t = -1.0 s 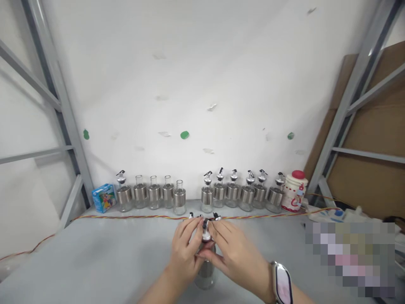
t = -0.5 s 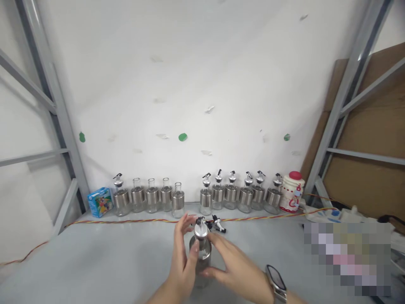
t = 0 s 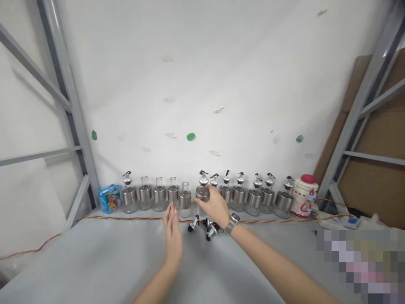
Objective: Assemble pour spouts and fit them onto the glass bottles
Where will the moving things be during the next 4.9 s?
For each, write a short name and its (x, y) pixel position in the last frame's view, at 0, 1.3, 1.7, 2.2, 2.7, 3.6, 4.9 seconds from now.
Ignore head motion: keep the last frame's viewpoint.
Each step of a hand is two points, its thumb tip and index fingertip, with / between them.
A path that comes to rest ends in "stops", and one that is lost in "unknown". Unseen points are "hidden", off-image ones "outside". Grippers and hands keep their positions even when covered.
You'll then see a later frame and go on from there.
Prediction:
steel-sleeved glass bottle: (185, 201) (178, 218) (218, 257) (217, 254) (216, 254) (219, 259) (211, 253)
chrome and black pour spout: (212, 231) hidden (227, 223) (234, 212) (222, 225) (218, 232) (209, 223)
right hand: (198, 199)/(204, 185) (183, 215)/(181, 200) (227, 225)/(224, 215) (237, 216)/(232, 208) (224, 215)/(217, 201) (217, 222)/(213, 219) (227, 257)/(215, 224)

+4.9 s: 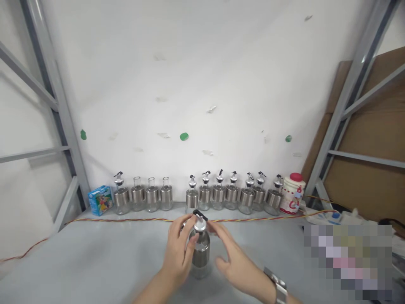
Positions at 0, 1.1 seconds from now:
steel-sleeved glass bottle: (201, 252) (178, 202)
chrome and black pour spout: (200, 222) (179, 184)
left hand: (194, 235)/(196, 218) (150, 214)/(152, 214)
right hand: (218, 255)/(207, 223) (174, 205)/(181, 192)

